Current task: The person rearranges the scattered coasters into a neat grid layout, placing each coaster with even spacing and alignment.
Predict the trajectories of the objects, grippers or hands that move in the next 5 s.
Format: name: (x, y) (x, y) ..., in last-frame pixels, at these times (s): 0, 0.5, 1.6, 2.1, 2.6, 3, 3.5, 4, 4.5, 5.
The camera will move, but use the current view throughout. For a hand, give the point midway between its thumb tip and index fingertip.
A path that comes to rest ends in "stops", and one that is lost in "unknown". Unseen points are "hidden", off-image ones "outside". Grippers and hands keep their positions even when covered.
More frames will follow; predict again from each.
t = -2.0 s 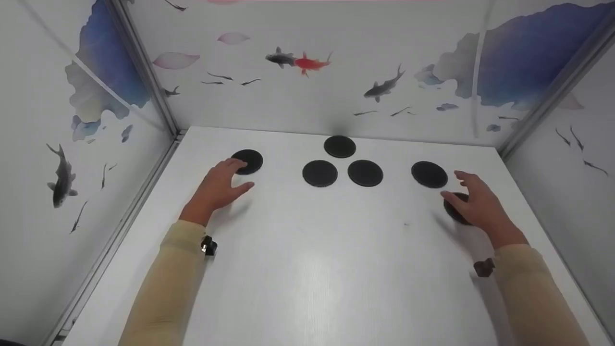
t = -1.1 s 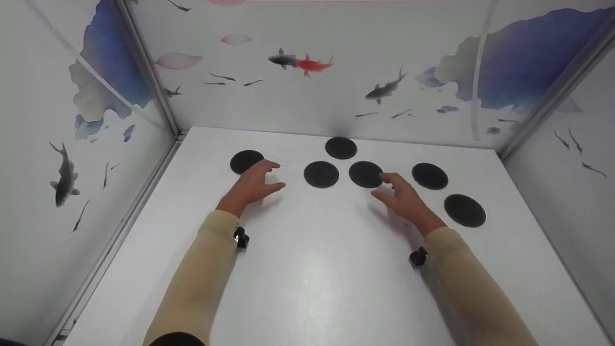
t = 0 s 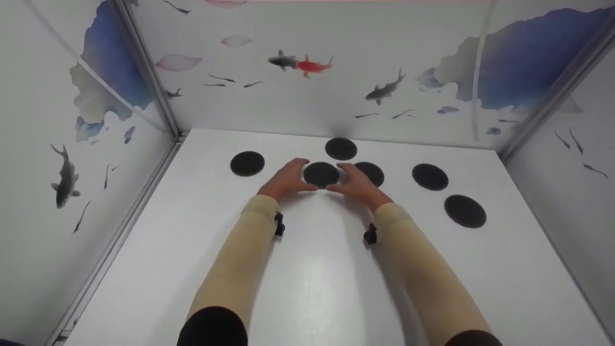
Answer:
round black coaster: (321, 175) (322, 174) (323, 174) (324, 173) (324, 174) (324, 179) (324, 185) (322, 192) (322, 200) (320, 204)
left hand: (317, 176) (321, 176) (323, 176) (324, 176) (323, 175) (324, 179) (326, 185) (323, 193) (322, 199) (320, 204)
right hand: (337, 177) (334, 177) (328, 178) (329, 178) (333, 178) (333, 182) (333, 188) (332, 196) (331, 201) (330, 206)

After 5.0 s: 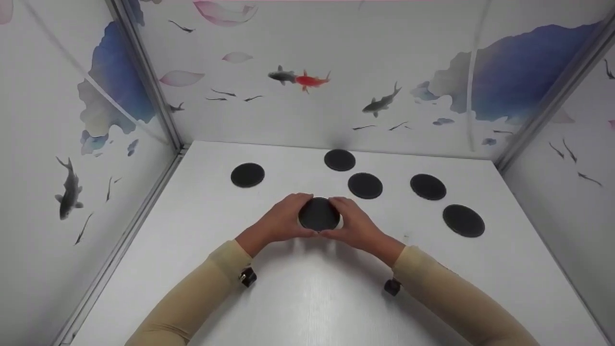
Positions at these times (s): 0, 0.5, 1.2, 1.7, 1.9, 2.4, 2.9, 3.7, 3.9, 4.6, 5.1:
round black coaster: (319, 214) (318, 218) (317, 222) (318, 224) stops
left hand: (320, 214) (318, 217) (318, 222) (318, 223) (319, 226) (318, 228) (318, 228) (319, 228) (318, 227) (327, 217) (341, 207)
right hand: (329, 216) (327, 219) (325, 225) (324, 227) (324, 229) (324, 230) (324, 229) (325, 230) (325, 230) (335, 220) (348, 213)

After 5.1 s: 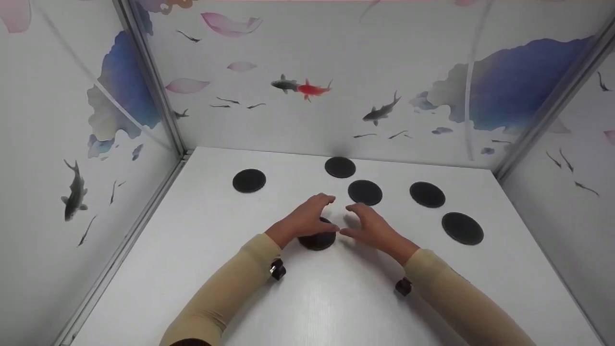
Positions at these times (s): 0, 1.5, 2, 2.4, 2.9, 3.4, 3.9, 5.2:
left hand: (341, 213) (358, 189) (361, 194) (364, 193) stops
right hand: (348, 219) (380, 192) stops

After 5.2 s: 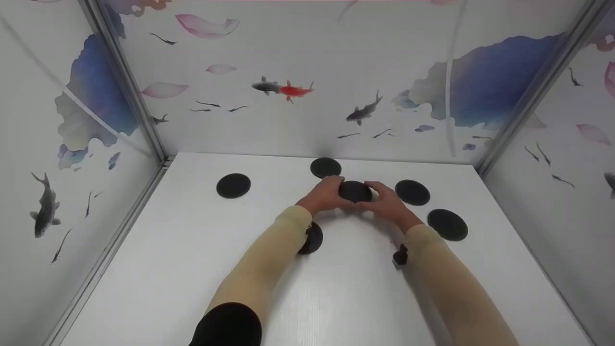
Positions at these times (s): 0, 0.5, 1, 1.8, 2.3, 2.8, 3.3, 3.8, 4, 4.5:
round black coaster: (355, 191) (353, 194) (350, 196) (347, 205) (345, 212) (344, 219) (343, 224) (342, 228) stops
left hand: (352, 192) (351, 195) (348, 197) (345, 204) (343, 213) (341, 218) (341, 223) (340, 228) stops
right hand: (364, 194) (363, 196) (361, 199) (358, 207) (356, 215) (355, 220) (353, 225) (353, 229) stops

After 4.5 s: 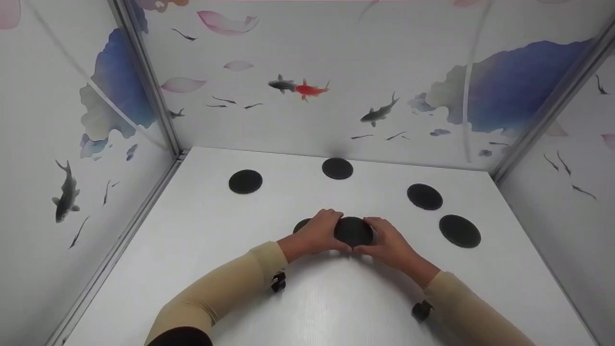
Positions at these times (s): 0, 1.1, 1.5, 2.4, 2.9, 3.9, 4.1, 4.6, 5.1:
left hand: (351, 233) (352, 237) (352, 239) (352, 239) (352, 240) (352, 238) (352, 237) (354, 234) (377, 226)
right hand: (363, 234) (362, 239) (361, 242) (362, 242) (361, 241) (361, 241) (361, 240) (365, 235) (389, 226)

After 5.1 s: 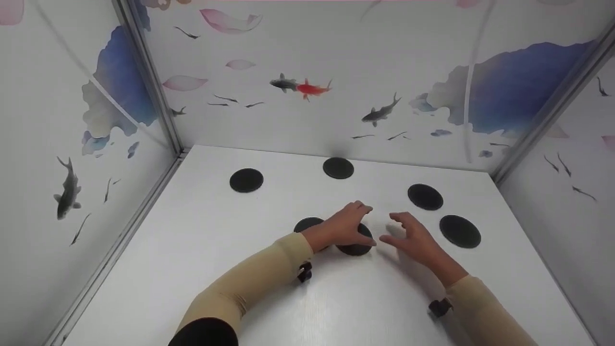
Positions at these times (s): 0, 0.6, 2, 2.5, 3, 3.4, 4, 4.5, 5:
left hand: (378, 226) (423, 227) (448, 228) (448, 229) (454, 231) (458, 237) (456, 234) (455, 232) (448, 223)
right hand: (389, 226) (440, 225) (477, 238) (472, 237) (471, 238) (470, 237) (469, 238) (467, 236) (462, 231)

